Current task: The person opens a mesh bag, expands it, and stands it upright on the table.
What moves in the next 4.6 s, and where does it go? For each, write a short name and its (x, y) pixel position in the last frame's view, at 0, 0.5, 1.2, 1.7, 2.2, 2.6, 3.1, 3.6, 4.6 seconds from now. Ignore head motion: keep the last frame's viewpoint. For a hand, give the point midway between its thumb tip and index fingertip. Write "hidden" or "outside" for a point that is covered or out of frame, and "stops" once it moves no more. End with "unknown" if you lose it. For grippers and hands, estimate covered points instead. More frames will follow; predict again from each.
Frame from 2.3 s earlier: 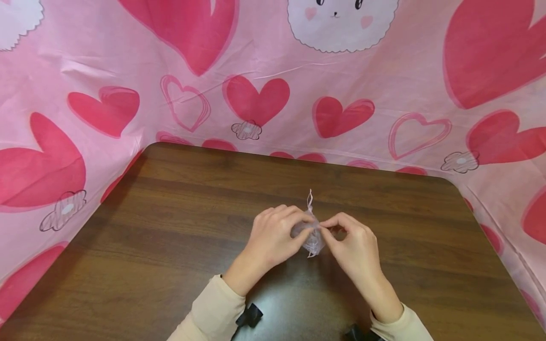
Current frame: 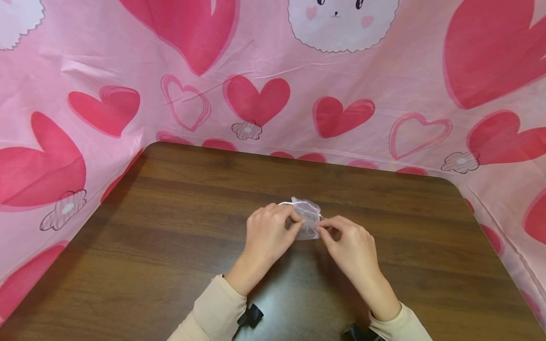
sheer lavender mesh drawstring bag: (307, 219) (310, 220) (304, 217) (308, 217) (310, 220) (307, 230) (311, 225) (314, 232) (313, 229)

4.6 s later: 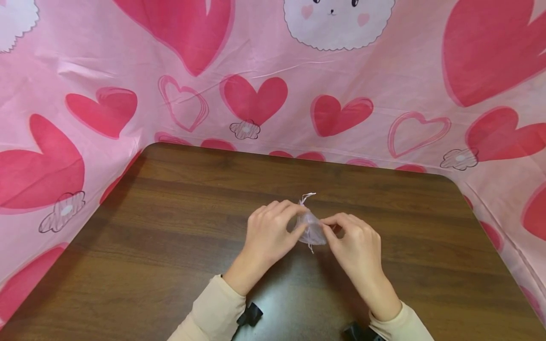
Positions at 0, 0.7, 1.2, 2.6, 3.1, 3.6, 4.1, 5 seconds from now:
sheer lavender mesh drawstring bag: (311, 228) (305, 221) (303, 219) (310, 227) (300, 214) (304, 215) (310, 208) (300, 239)
left hand: (306, 218) (299, 211) (297, 211) (302, 216) (292, 204) (292, 204) (286, 197) (293, 210)
right hand: (324, 225) (319, 224) (319, 225) (322, 222) (328, 215) (317, 224) (331, 216) (312, 237)

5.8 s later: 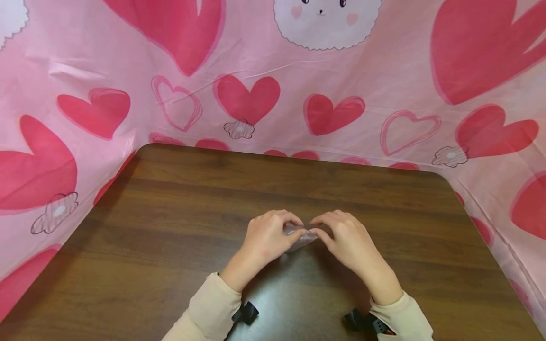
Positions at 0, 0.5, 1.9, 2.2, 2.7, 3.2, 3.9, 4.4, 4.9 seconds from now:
sheer lavender mesh drawstring bag: (301, 238) (305, 237) (298, 235) (295, 232) (294, 225) (300, 231) (294, 229) stops
left hand: (304, 231) (305, 232) (294, 224) (288, 223) (282, 220) (293, 222) (286, 218) (298, 216) (296, 216)

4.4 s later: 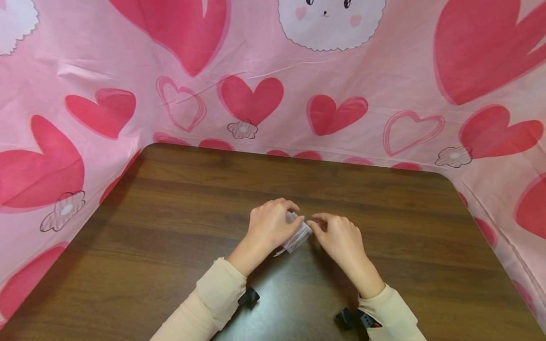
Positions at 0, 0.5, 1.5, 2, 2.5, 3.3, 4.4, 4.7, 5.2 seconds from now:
sheer lavender mesh drawstring bag: (296, 233) (297, 233) (295, 231) (298, 234) (301, 228) (301, 236) (302, 218) stops
left hand: (301, 216) (299, 215) (292, 222) (295, 224) (298, 225) (295, 224) (293, 217) stops
right hand: (310, 223) (311, 224) (307, 233) (311, 229) (320, 228) (315, 228) (310, 217) (317, 218) (311, 221)

